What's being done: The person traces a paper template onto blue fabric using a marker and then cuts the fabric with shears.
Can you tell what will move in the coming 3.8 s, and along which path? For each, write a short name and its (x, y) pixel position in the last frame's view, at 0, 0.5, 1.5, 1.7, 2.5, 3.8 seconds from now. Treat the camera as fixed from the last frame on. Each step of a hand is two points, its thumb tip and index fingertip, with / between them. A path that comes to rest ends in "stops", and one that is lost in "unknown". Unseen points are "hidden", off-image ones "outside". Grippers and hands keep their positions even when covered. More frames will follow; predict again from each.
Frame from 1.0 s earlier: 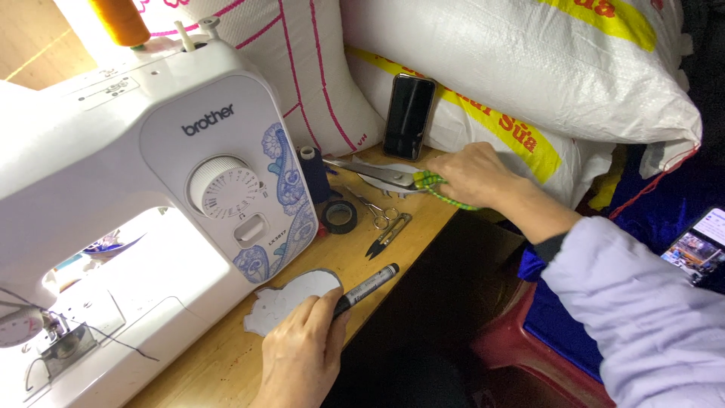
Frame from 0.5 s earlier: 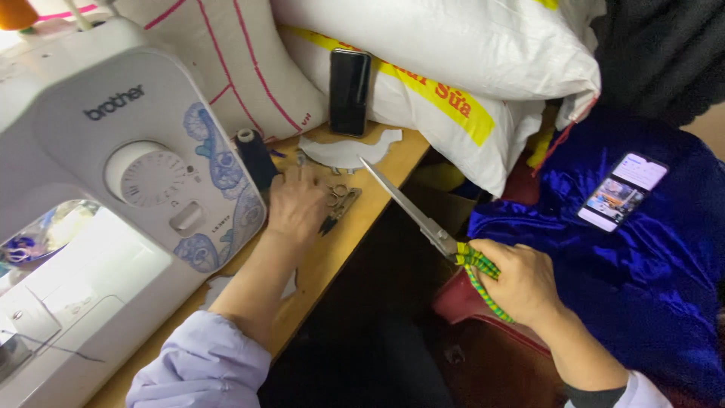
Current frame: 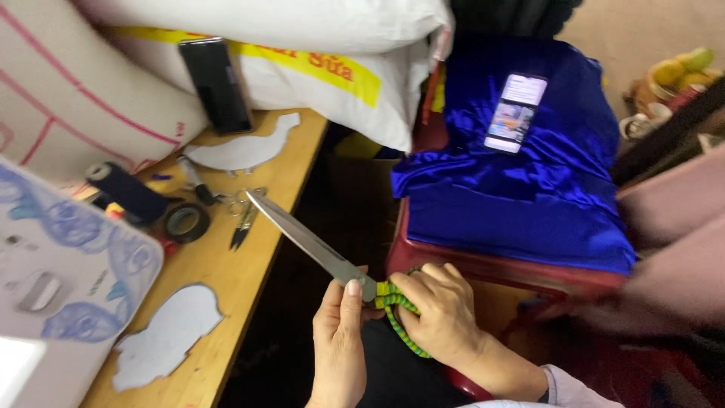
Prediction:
large shears with green and yellow handles: (353, 279) (431, 283) (550, 354) (542, 352) (541, 362) (521, 293)
left hand: (354, 283)/(371, 269) (422, 278)/(443, 274) (469, 289)/(478, 278) (460, 283)/(471, 271) (458, 274)/(480, 252) (449, 274)/(478, 254)
right hand: (405, 299)/(394, 279) (533, 323)/(505, 313) (589, 376)/(539, 376) (583, 364)/(527, 378) (570, 374)/(528, 397) (529, 305)/(505, 326)

